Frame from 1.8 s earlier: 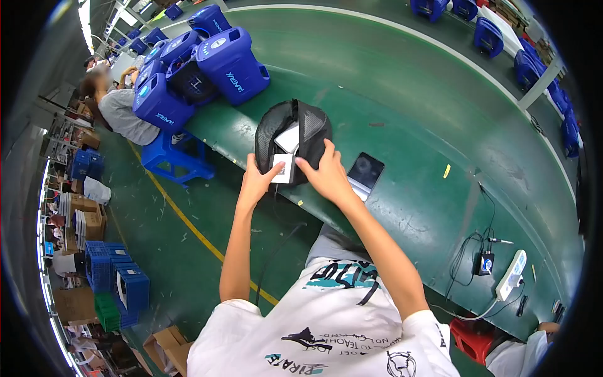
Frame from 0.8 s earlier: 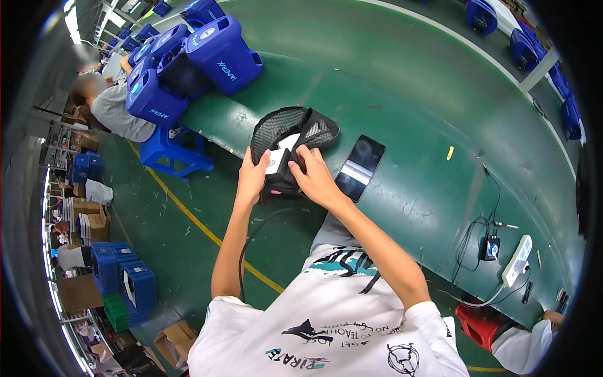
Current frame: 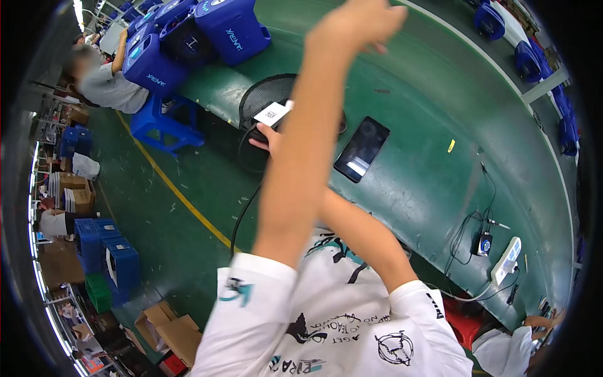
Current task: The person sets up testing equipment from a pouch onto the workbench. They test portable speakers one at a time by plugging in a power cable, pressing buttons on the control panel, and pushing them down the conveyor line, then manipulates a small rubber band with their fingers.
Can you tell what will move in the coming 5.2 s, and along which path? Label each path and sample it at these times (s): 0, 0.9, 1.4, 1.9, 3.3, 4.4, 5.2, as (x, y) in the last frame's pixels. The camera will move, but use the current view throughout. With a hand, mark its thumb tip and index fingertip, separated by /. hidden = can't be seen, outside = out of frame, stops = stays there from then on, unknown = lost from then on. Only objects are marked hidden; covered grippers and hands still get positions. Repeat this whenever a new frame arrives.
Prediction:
black mesh pouch: (271, 108) (293, 109) (490, 102) (518, 248) hidden (518, 286) (518, 286)
left hand: (403, 7)/(383, 29) (278, 120)/(278, 88) (458, 79)/(462, 58) (534, 238)/(533, 239) unknown
right hand: (263, 125)/(275, 119) (274, 101)/(282, 106) (514, 109)/(512, 114) (527, 265)/(542, 264) unknown

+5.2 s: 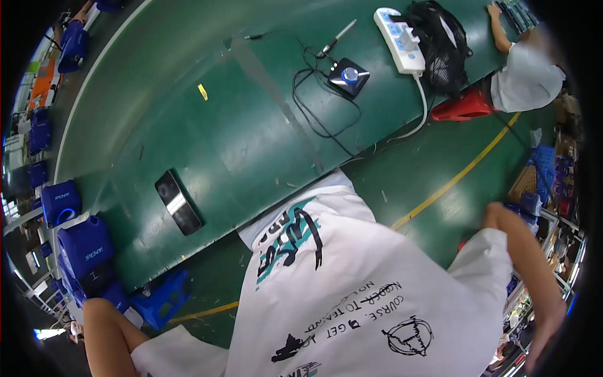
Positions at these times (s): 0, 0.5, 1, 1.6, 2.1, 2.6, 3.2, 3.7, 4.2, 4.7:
black mesh pouch: (441, 45) (441, 45) (443, 35) (411, 34) (420, 34) (417, 32) (434, 42) (429, 38) stops
white power strip: (399, 41) (399, 41) (399, 41) (372, 64) (404, 49) (373, 53) (367, 58) (357, 58) stops
small black device with blue dial: (349, 77) (349, 77) (349, 77) (345, 89) (363, 81) (351, 76) (341, 80) (334, 84) stops
black smartphone: (178, 202) (178, 202) (178, 202) (178, 202) (178, 202) (178, 202) (178, 202) (178, 202) (174, 204) (155, 199)
thin black audio cable: (306, 99) (306, 99) (306, 99) (306, 99) (306, 99) (306, 99) (306, 99) (306, 99) (306, 99) (278, 89)
left hand: outside outside outside/(167, 372) outside (153, 227)/(175, 205) (411, 74)/(392, 34) (385, 70)/(384, 52) (223, 222)/(213, 217) (189, 213)/(159, 225) (167, 206)/(146, 215)
right hand: (492, 120)/(487, 85) (535, 310)/(531, 315) (426, 49)/(437, 36) (384, 56)/(381, 42) (433, 39)/(438, 28) (445, 36)/(446, 33) (458, 45)/(457, 41) (405, 175)/(408, 187) (189, 132)/(202, 134) (243, 44)/(242, 31)

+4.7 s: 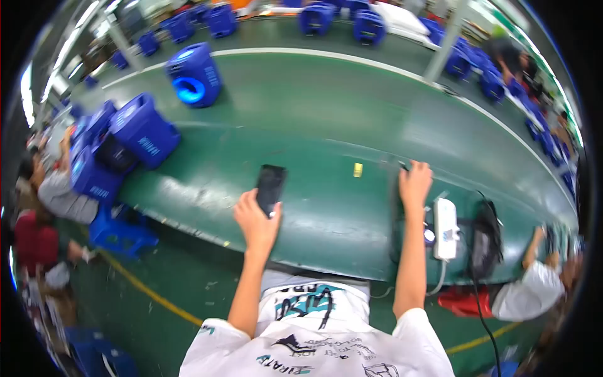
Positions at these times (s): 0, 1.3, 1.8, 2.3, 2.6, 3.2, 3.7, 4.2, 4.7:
thin black audio cable: (396, 212) (416, 203) (399, 214) (409, 228) (412, 226) (418, 235) (413, 239) (377, 247) (377, 247)
blue portable speaker: (194, 75) (207, 67) (291, 126) (314, 189) (312, 191) (314, 198) (351, 187) (347, 179) (331, 178)
left hand: (274, 205)/(253, 191) (193, 54)/(195, 70) (208, 125)/(235, 120) (234, 170)/(258, 169) (230, 173)/(253, 172) (229, 187)/(254, 181) (270, 183)/(269, 155) (301, 189)/(306, 178) (287, 185)/(291, 173)
right hand: (406, 171)/(412, 165) (396, 165)/(399, 161) (397, 176)/(397, 168) (342, 217)/(343, 204) (344, 222)/(341, 201) (349, 219)/(357, 212) (352, 226)/(360, 217) (385, 207)/(382, 204) (405, 189)/(408, 186)

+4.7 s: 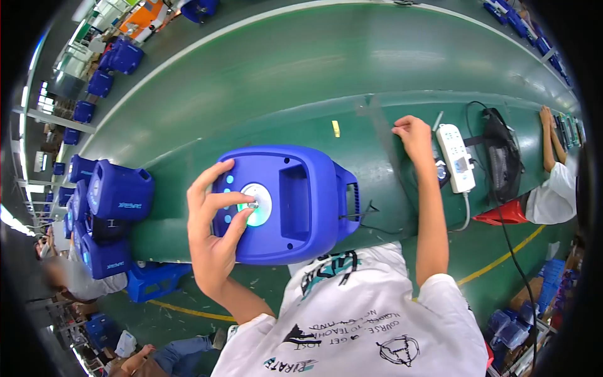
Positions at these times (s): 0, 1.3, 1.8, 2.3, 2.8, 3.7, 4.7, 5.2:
thin black audio cable: (379, 229) (379, 229) (355, 218) hidden hidden hidden hidden hidden
blue portable speaker: (283, 204) (280, 205) (279, 205) (316, 198) (344, 208) (352, 210) (348, 206) (343, 205)
left hand: (249, 212)/(246, 200) (236, 214)/(231, 196) (247, 218)/(238, 193) (290, 240)/(272, 206) (340, 263)/(292, 210) (363, 270)/(301, 214) (344, 258)/(292, 210) (338, 256)/(292, 209)
right hand: (396, 129)/(399, 124) (353, 169)/(350, 166) (326, 191)/(323, 188) (363, 191)/(361, 184) (401, 175)/(397, 170) (421, 170)/(407, 163) (438, 188)/(414, 176) (408, 194)/(397, 188)

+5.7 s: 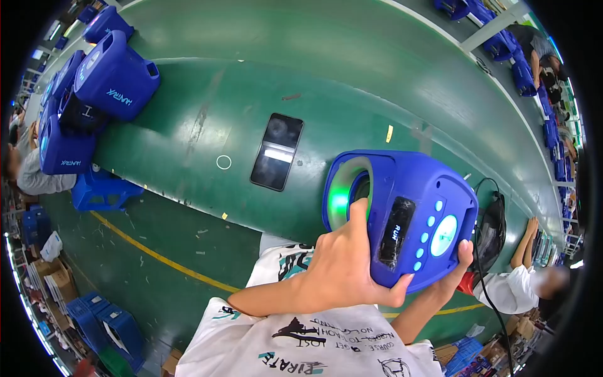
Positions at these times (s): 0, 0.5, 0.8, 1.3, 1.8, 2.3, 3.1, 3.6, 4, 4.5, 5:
blue portable speaker: (400, 219) (398, 217) (398, 218) (395, 212) (392, 208) (392, 194) (408, 197) (413, 200) (403, 199) (393, 197) (390, 196)
left hand: (403, 276)/(370, 197) (398, 275)/(365, 197) (396, 276)/(364, 198) (390, 263)/(354, 194) (384, 254)/(344, 189) (379, 235)/(345, 183) (390, 233)/(412, 185) (391, 232)/(408, 200) (387, 237)/(405, 221) (386, 245)/(338, 159) (388, 242)/(354, 191)
right hand: (466, 239)/(450, 220) (466, 240)/(448, 219) (462, 244)/(452, 222) (458, 237)/(450, 224) (457, 233)/(447, 215) (457, 218)/(447, 202) (458, 216)/(438, 226) (457, 217)/(437, 218) (458, 216)/(437, 218) (459, 215)/(442, 208) (458, 214)/(448, 203)

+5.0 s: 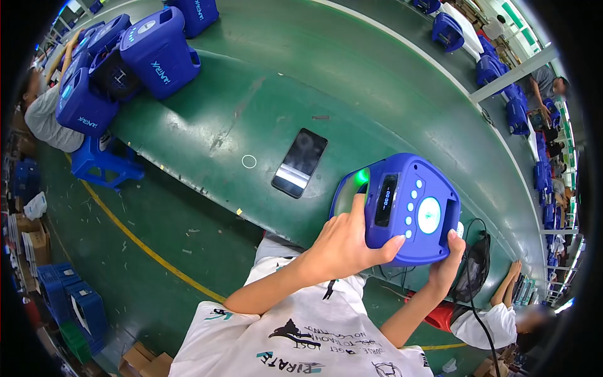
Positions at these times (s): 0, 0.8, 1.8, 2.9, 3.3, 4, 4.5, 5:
thin black audio cable: hidden (394, 279) (434, 286) (401, 250) (396, 249) (394, 241) (392, 247) (390, 253)
blue portable speaker: (398, 210) (403, 210) (429, 222) (449, 75) (431, 68) (446, 78) stops
blue portable speaker: (194, 13) (194, 13) (194, 13) (194, 13) (194, 13) outside outside (504, 132)
left hand: (399, 240)/(371, 200) (389, 233)/(363, 195) (386, 226)/(368, 193) (436, 62)/(422, 71) (443, 61)/(412, 67) outside/(206, 13) outside/(225, 14) (327, 64)/(340, 81)
right hand: (451, 233)/(442, 225) (429, 224)/(426, 228) (427, 221)/(428, 218) (417, 188)/(420, 190) (415, 188)/(419, 190) (414, 185)/(417, 188) (414, 187)/(418, 187) (413, 193)/(417, 193)

